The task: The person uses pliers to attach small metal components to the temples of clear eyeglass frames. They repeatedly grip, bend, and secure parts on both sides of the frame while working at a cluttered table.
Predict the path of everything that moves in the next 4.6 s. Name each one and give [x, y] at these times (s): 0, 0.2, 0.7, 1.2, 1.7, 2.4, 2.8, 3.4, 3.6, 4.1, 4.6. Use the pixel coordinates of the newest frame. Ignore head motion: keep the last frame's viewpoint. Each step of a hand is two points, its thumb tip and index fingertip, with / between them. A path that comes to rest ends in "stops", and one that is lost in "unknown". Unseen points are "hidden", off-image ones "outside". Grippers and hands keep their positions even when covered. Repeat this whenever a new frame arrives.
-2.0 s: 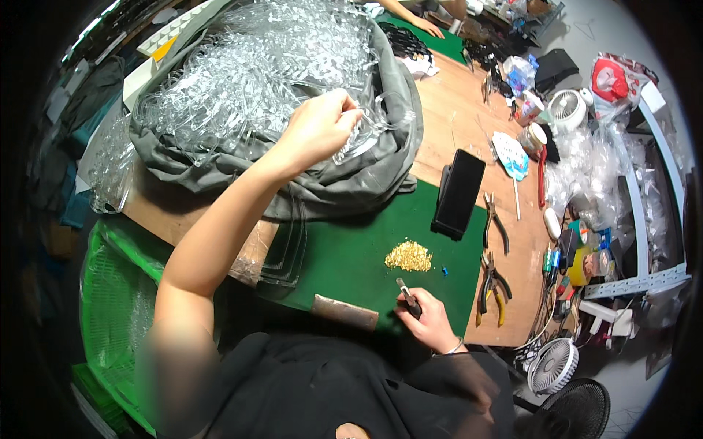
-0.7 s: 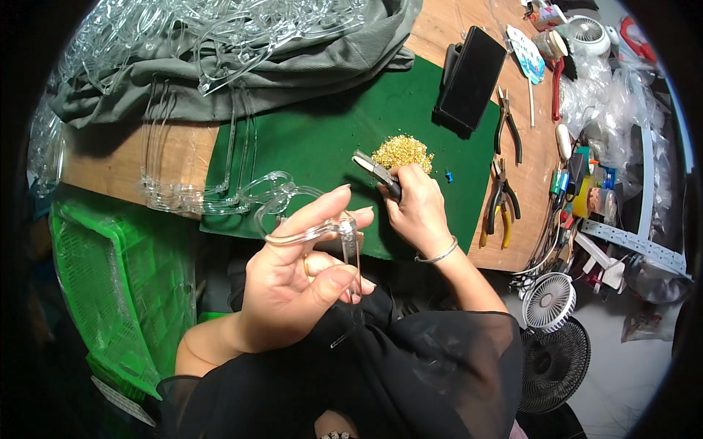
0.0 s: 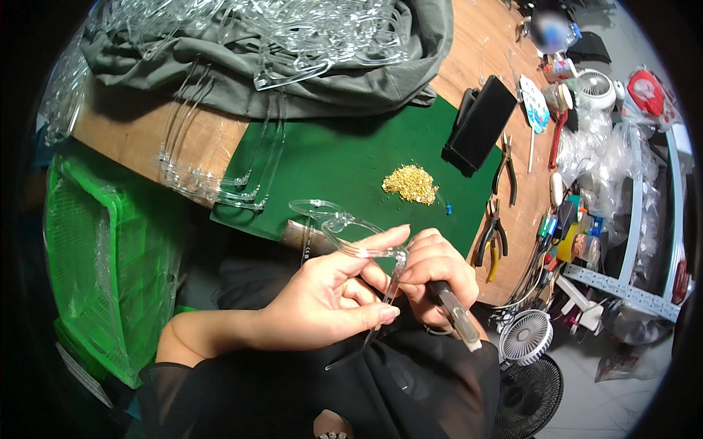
clear plastic eyeglass frame: [341, 223] [343, 224] [345, 223] [352, 228] [350, 227] [348, 231] [350, 233] [353, 228] [352, 224] [353, 227] [388, 220]
black-handled pliers with white padded jaw: [450, 306] [452, 310] [456, 308] [463, 310] [459, 312] [451, 321] [450, 321] [456, 318] [435, 297] [415, 302] [419, 310]
left hand: [385, 317]/[394, 231] [386, 325]/[399, 237] [387, 329]/[402, 241] [389, 334]/[406, 247] [387, 335]/[407, 250] [386, 336]/[406, 250] [385, 339]/[402, 252] [379, 331]/[400, 254] [373, 323]/[397, 254] [370, 327]/[398, 264] [389, 339]/[417, 291]
right hand: [390, 280]/[406, 274] [390, 290]/[406, 280] [392, 298]/[408, 285] [393, 305]/[410, 288] [392, 303]/[408, 290] [390, 300]/[405, 290] [391, 304]/[405, 294] [399, 310]/[410, 288] [409, 291]/[417, 273] [405, 304]/[406, 282] [404, 298]/[414, 284]

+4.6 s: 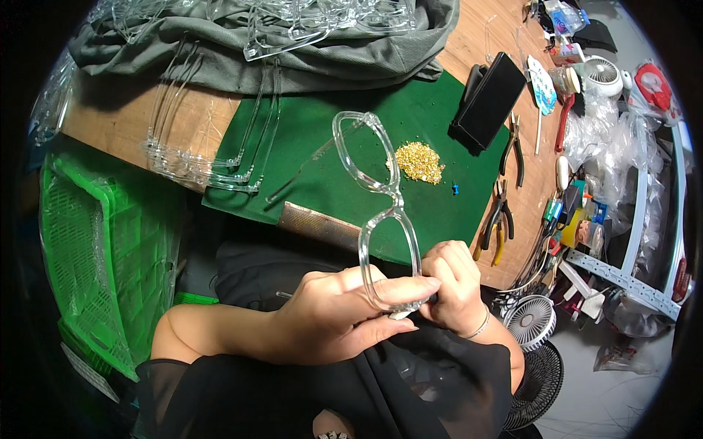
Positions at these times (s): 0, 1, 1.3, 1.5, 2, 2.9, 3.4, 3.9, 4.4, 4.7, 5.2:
clear plastic eyeglass frame: [394, 201] [387, 195] [389, 191] [377, 186] [365, 190] [257, 260] [228, 250] [226, 261] [241, 288] [248, 256] [330, 205]
black-handled pliers with white padded jaw: [426, 297] [421, 285] [419, 288] [414, 281] [438, 228] [354, 355] [339, 325] [333, 317] [334, 307] [339, 291] [418, 220]
left hand: [396, 330]/[428, 280] [402, 321]/[424, 267] [402, 305]/[422, 266] [397, 298]/[410, 257] [390, 290]/[397, 208] [349, 312]/[346, 263] [320, 292]/[308, 248] [327, 287]/[304, 248] [333, 279]/[326, 251] [335, 262]/[324, 222] [383, 303]/[388, 234]
right hand: [410, 284]/[422, 270] [407, 279]/[415, 255] [408, 278]/[419, 267] [403, 270]/[417, 263] [407, 241]/[415, 214] [348, 383]/[330, 384] [330, 350]/[324, 365] [324, 342]/[322, 361] [321, 324]/[323, 349] [323, 308]/[319, 336] [403, 231]/[414, 220]

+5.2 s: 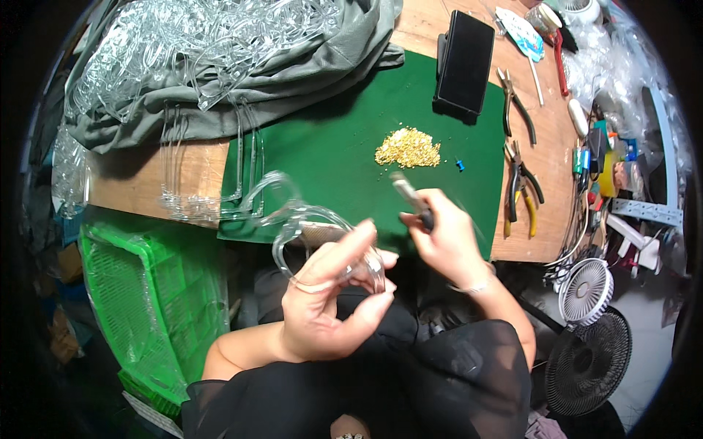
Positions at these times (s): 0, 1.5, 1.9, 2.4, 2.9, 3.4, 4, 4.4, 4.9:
clear plastic eyeglass frame: [294, 213] [317, 213] [319, 212] [325, 216] stops
black-handled pliers with white padded jaw: [420, 207] [449, 284] [449, 284] [456, 296] [456, 292] [444, 298] [446, 297] [449, 296] [451, 296]
left hand: [378, 298]/[353, 226] [384, 309]/[375, 211] [385, 313]/[376, 214] [388, 319]/[384, 220] [385, 323]/[382, 224] [382, 323]/[380, 223] [383, 326]/[380, 225] [381, 323]/[377, 227] [379, 320]/[379, 227]
right hand: [408, 222]/[416, 209] [372, 261]/[385, 251] [369, 270]/[384, 254] [379, 272]/[391, 263] [374, 281]/[389, 265] [371, 283]/[383, 267] [372, 283]/[387, 266] [372, 280]/[387, 265] [379, 289]/[394, 262]

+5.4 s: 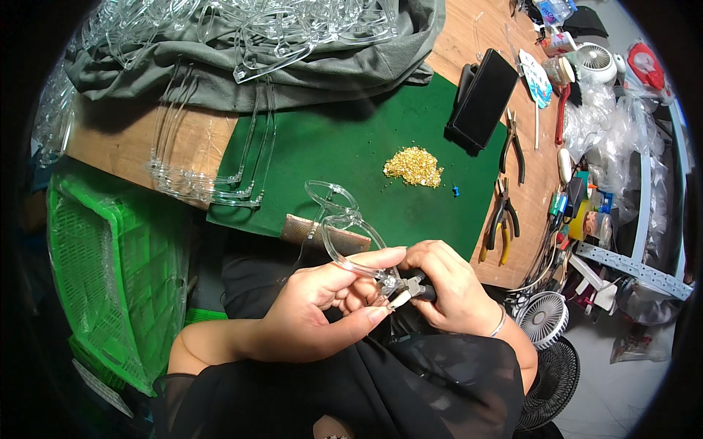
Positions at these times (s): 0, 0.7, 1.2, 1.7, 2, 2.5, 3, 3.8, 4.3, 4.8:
clear plastic eyeglass frame: [349, 218] [376, 205] [383, 204] [381, 203] [383, 204] [379, 196] [363, 201] [304, 160] [363, 164] [398, 182]
black-handled pliers with white padded jaw: [420, 290] [420, 298] [423, 297] [422, 292] [422, 293] [420, 289] [418, 243] [389, 188] [391, 189] [458, 291]
left hand: [374, 315]/[391, 246] [393, 324]/[414, 273] [398, 327]/[422, 279] [398, 326]/[422, 270] [402, 319]/[425, 272] [401, 319]/[414, 267] [398, 291]/[395, 212] [326, 346]/[337, 269] [366, 268]/[324, 171] [387, 288]/[357, 181]
right hand: [408, 294]/[407, 265] [404, 283]/[415, 270] [407, 281]/[416, 269] [406, 280]/[414, 259] [407, 280]/[415, 265] [402, 282]/[413, 265] [398, 248]/[405, 232] [395, 203]/[394, 190] [388, 201]/[393, 191] [395, 281]/[409, 272]

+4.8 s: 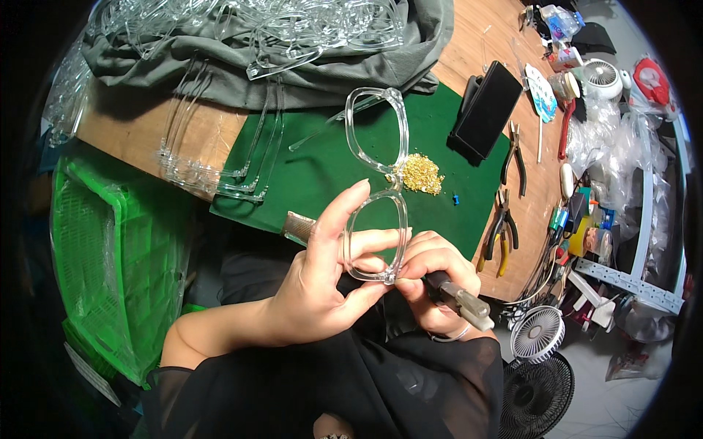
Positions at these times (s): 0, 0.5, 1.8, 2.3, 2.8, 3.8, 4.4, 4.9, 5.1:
clear plastic eyeglass frame: [395, 182] [394, 191] [391, 198] [402, 212] [432, 246] [356, 195] [316, 219] [322, 230] [316, 215]
black-handled pliers with white padded jaw: [450, 293] [440, 324] [419, 296] [414, 299] [417, 307] [405, 325] [370, 313] [358, 309] [363, 301]
left hand: [381, 287]/[355, 178] [378, 297]/[350, 186] [383, 314]/[340, 185] [392, 326]/[359, 208] [400, 332]/[399, 259] [380, 270]/[369, 220] [350, 266]/[347, 252] [346, 262]/[354, 259] [346, 256]/[355, 243]
right hand: [388, 279]/[403, 271] [376, 293]/[396, 285] [401, 308]/[402, 284] [412, 308]/[406, 275] [420, 289]/[412, 271] [387, 357]/[368, 342] [360, 350]/[342, 356] [339, 329]/[335, 351] [344, 331]/[330, 343]

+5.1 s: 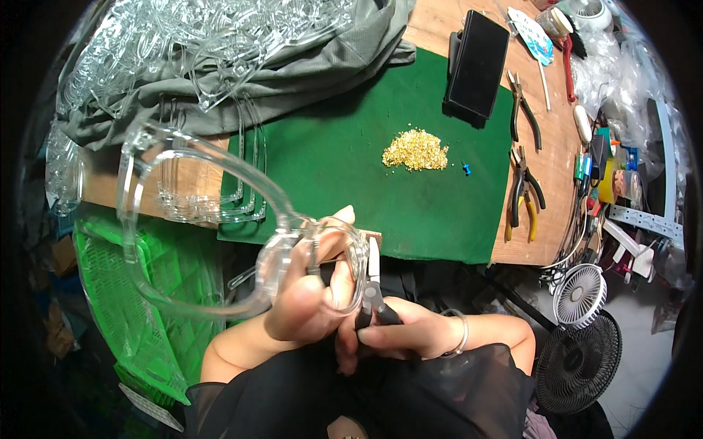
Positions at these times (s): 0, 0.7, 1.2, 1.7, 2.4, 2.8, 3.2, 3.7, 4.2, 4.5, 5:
clear plastic eyeglass frame: [299, 230] [304, 184] [327, 171] [361, 173] [377, 188] [386, 193] [386, 193] [391, 212] [428, 234] [458, 269] [409, 218]
black-handled pliers with white padded jaw: [375, 304] [419, 192] [394, 168] [457, 294] [455, 305] [456, 302] [454, 304] [434, 281] [434, 284] [431, 281] [426, 277]
left hand: [351, 259]/[323, 264] [345, 308]/[239, 188] [352, 275]/[266, 172] [388, 284]/[311, 183] [387, 298]/[330, 198] [394, 303]/[346, 207] [391, 300]/[339, 209] [401, 328]/[342, 228] [410, 317]/[382, 257] [395, 301]/[418, 279] [408, 313]/[347, 227]
right hand: [356, 339]/[347, 351] [413, 202]/[414, 189] [391, 178]/[402, 170] [384, 270]/[398, 265] [382, 299]/[394, 286] [384, 306]/[393, 288] [388, 315]/[394, 286] [432, 282]/[420, 255] [433, 278]/[426, 259] [432, 267]/[430, 255] [425, 274]/[413, 243]

